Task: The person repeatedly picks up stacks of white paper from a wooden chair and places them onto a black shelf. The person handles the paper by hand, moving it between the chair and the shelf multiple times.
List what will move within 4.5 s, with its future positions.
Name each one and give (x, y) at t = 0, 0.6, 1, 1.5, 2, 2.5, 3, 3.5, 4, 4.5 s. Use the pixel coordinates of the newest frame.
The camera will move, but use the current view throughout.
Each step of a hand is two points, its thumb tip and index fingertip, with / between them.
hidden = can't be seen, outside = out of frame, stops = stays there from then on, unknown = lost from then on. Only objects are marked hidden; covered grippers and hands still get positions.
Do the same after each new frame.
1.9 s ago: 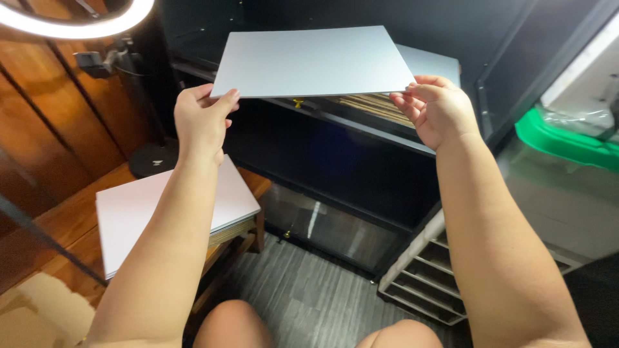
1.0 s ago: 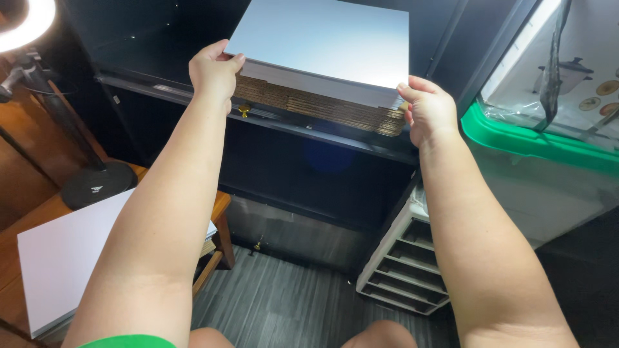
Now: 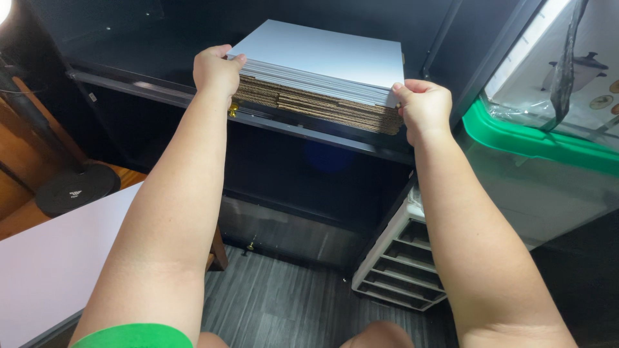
left hand: (243, 58)/(229, 46) (244, 58)/(229, 49) (243, 58)/(229, 48) (240, 57)/(220, 43) (165, 217)/(146, 206) (45, 338)/(19, 337) (46, 319)/(4, 320) (55, 319)/(12, 322) (58, 317)/(17, 319) (63, 316)/(19, 318)
right hand: (394, 83)/(398, 84) (396, 86)/(403, 85) (396, 87)/(402, 86) (398, 87)/(414, 82) (331, 146)/(342, 130) (228, 229)/(230, 218) (170, 258)/(174, 240) (172, 264)/(168, 245) (181, 279)/(169, 246) (184, 275)/(171, 245)

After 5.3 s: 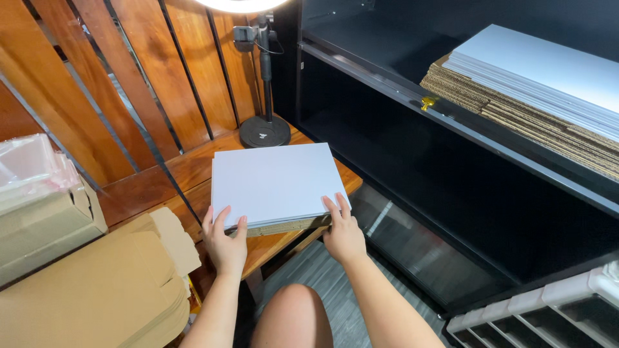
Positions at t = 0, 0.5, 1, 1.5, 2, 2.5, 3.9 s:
thin stack of white paper: (277, 183) (277, 183) (278, 182) (276, 183) (279, 182) (274, 181) (325, 108)
left hand: (244, 219)/(229, 210) (244, 218)/(230, 210) (245, 219)/(230, 210) (245, 220)/(208, 211) (246, 218)/(212, 212) (239, 214)/(206, 208) (270, 159)/(226, 142)
right hand: (325, 234)/(325, 200) (325, 235)/(326, 200) (325, 235)/(326, 199) (327, 206)/(344, 193) (325, 206)/(348, 197) (341, 200)/(344, 197) (424, 129)/(427, 117)

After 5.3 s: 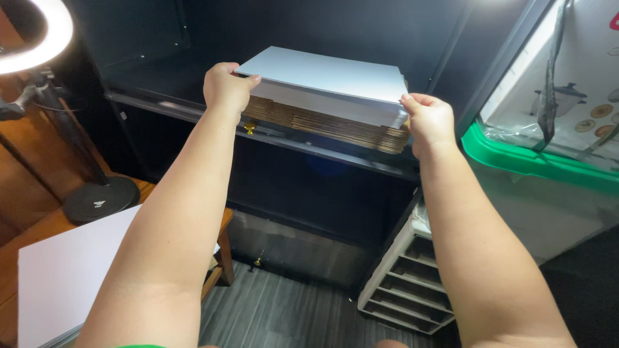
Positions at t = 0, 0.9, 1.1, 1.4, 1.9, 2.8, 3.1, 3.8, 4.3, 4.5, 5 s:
left hand: (259, 79)/(236, 66) (259, 83)/(248, 74) (257, 83)/(248, 75) (256, 83)/(249, 75) (253, 83)/(242, 74) (54, 302)/(36, 299) (52, 333)/(16, 332) (67, 326)/(25, 325) (71, 321)/(28, 324) stops
right hand: (402, 94)/(403, 96) (397, 105)/(404, 104) (391, 110)/(407, 105) (388, 112)/(406, 106) (390, 112)/(409, 105) (270, 189)/(266, 182) (200, 256)/(201, 236) (182, 265)/(194, 247) stops

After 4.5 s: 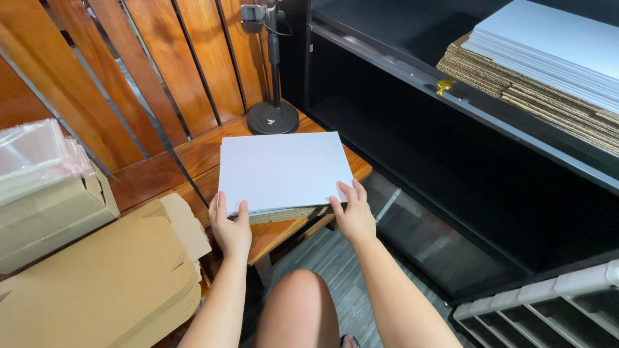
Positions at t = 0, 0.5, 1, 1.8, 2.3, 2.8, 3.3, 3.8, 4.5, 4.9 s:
thin stack of white paper: (284, 171) (284, 171) (284, 171) (287, 171) (286, 172) (286, 171) (286, 170) (285, 168) (305, 107) (396, 51)
left hand: (244, 203)/(222, 193) (244, 203)/(222, 193) (245, 203)/(222, 192) (246, 202)/(220, 192) (247, 203)/(216, 197) (247, 202)/(218, 196) (245, 202)/(215, 196) (242, 197)/(212, 193) (240, 143)/(203, 132) (314, 84)/(266, 68)
right hand: (330, 197)/(340, 186) (331, 197)/(340, 185) (332, 198)/(340, 186) (331, 199)/(341, 186) (330, 198)/(356, 184) (339, 196)/(355, 185) (352, 194)/(353, 183) (350, 191)/(355, 179) (396, 125)/(402, 113) (512, 78)/(524, 63)

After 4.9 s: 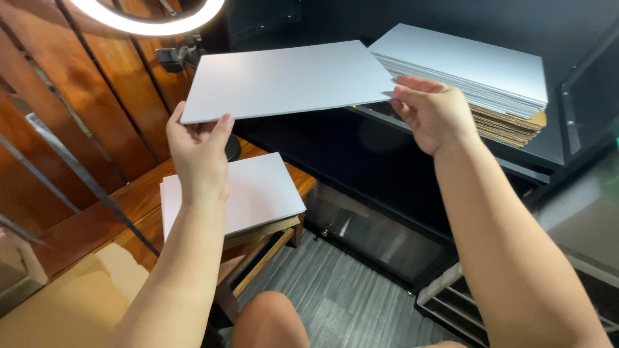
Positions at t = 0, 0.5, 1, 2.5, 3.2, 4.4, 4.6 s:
thin stack of white paper: (288, 80) (382, 46) (443, 39) (443, 60) (440, 60) (451, 57) (451, 57)
left hand: (230, 115)/(183, 105) (332, 66)/(294, 49) (373, 46)/(353, 29) (381, 55)/(363, 45) (376, 57)/(366, 45) (229, 203)/(215, 194) (194, 226)/(182, 222)
right hand: (395, 90)/(403, 77) (493, 83)/(499, 77) (541, 85)/(551, 73) (520, 95)/(539, 89) (518, 100)/(536, 89) (386, 174)/(389, 167) (335, 192)/(337, 185)

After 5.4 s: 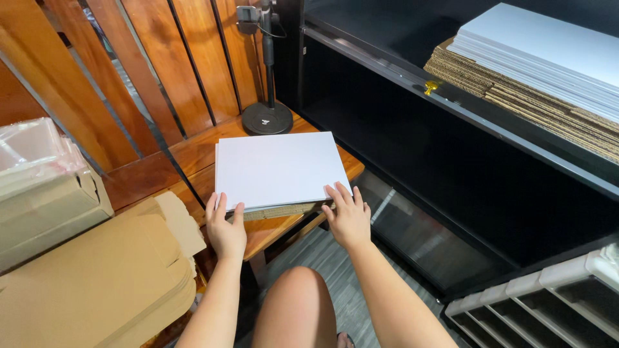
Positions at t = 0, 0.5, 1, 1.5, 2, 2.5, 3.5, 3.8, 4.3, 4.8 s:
left hand: (241, 204)/(223, 195) (242, 205)/(223, 194) (243, 205)/(211, 197) stops
right hand: (324, 208)/(327, 190) (325, 220)/(327, 190) (326, 223)/(328, 190) (325, 223)/(328, 190) (326, 224)/(328, 190) (325, 225)/(329, 190) (325, 226)/(329, 190) (338, 220)/(329, 190) (340, 193)/(351, 184) (338, 194)/(350, 185)

